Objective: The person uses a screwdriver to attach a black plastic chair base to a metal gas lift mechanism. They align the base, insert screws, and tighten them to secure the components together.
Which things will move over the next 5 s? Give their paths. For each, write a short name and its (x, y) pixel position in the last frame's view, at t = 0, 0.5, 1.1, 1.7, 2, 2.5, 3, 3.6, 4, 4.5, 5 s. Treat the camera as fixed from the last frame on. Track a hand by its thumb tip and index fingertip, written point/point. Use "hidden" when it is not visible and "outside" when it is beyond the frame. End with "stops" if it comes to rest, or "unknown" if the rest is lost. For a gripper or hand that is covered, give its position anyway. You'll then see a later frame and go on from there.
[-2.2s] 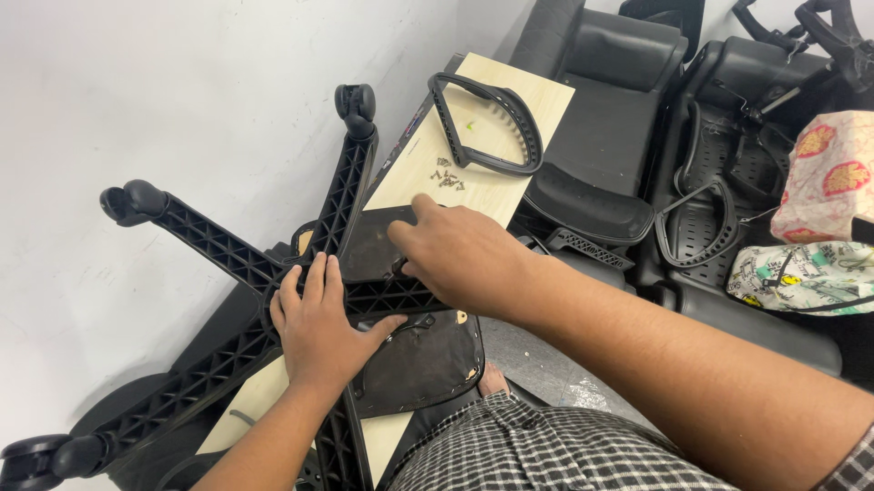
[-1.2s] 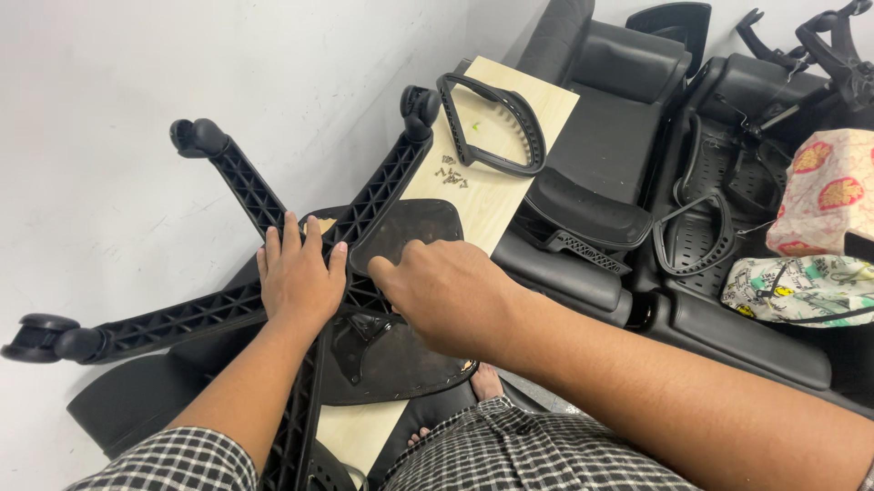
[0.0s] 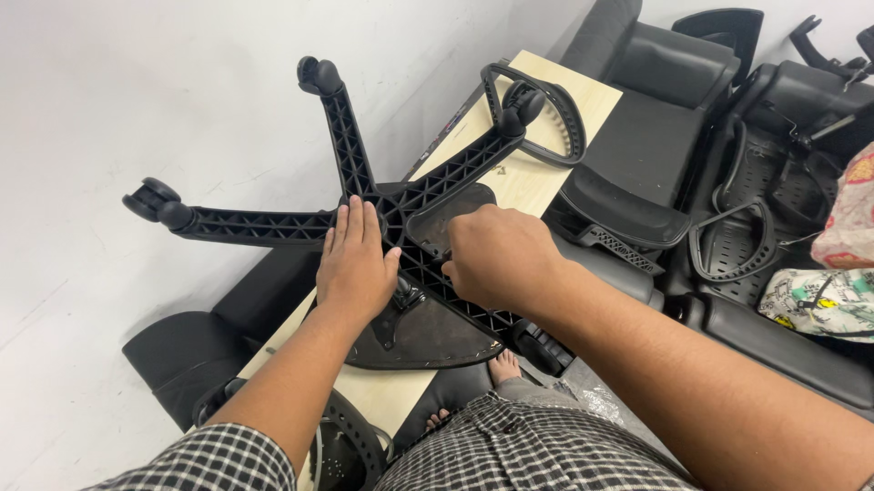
black five-legged chair base with casters: (374, 229) (366, 229) (367, 232) (360, 234) (355, 240) (349, 251) (343, 248) (340, 248) (340, 260) (344, 252) (341, 252)
black-handled screwdriver: (447, 259) (446, 257) (451, 257) (453, 239) (450, 219) (440, 221) (436, 224) (432, 227) (428, 230) (429, 201) (421, 183)
left hand: (397, 251)/(364, 202) (399, 262)/(360, 212) (400, 274)/(364, 218) (397, 278)/(356, 224) (402, 273)/(349, 228) (380, 219)/(333, 202) (377, 219)/(325, 197) (373, 223)/(327, 196) (378, 225)/(333, 200) (384, 223)/(336, 194) (383, 230)/(342, 193)
right hand: (451, 275)/(478, 263) (451, 267)/(474, 259) (454, 267)/(479, 259) (454, 247)/(479, 240) (451, 209)/(470, 204) (439, 209)/(459, 204) (421, 284)/(440, 272) (426, 272)/(441, 260) (429, 238)/(445, 230) (428, 185)/(446, 172) (415, 163)/(432, 155)

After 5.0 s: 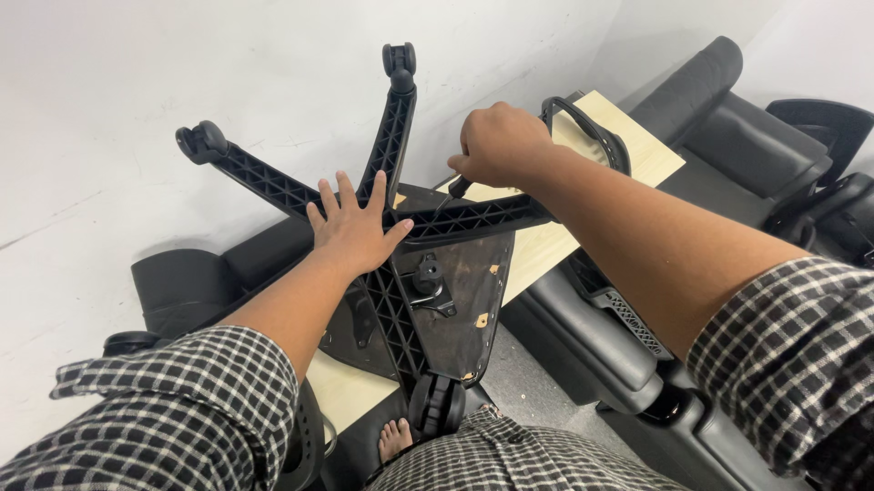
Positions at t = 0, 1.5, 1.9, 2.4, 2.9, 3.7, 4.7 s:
black-handled screwdriver: (459, 187) hidden (466, 210) (503, 208) (500, 227) (404, 310) (497, 178)
right hand: (458, 166)/(477, 162) (392, 333)/(408, 325) (454, 215)/(465, 204) (502, 192)/(512, 192) (492, 217)/(505, 222) (399, 350)/(413, 357) (508, 139)/(508, 170)

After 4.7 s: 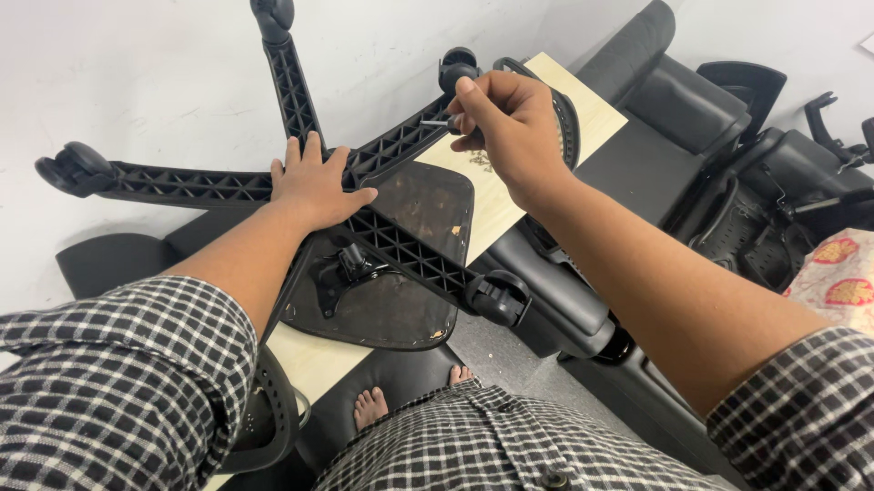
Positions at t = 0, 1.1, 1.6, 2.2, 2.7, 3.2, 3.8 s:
black-handled screwdriver: (453, 124) (442, 62) hidden hidden hidden (322, 245) (428, 210)
left hand: (371, 197)/(346, 149) (374, 193)/(343, 147) (370, 190)/(341, 147) (376, 181)/(330, 130) (362, 189)/(329, 127) (385, 195)/(326, 135) (384, 197)/(325, 137)
right hand: (463, 81)/(464, 115) (438, 42)/(463, 52) (416, 59)/(436, 63) (381, 112)/(406, 117) (357, 188)/(377, 183) (279, 246)/(327, 236) (407, 139)/(423, 144)

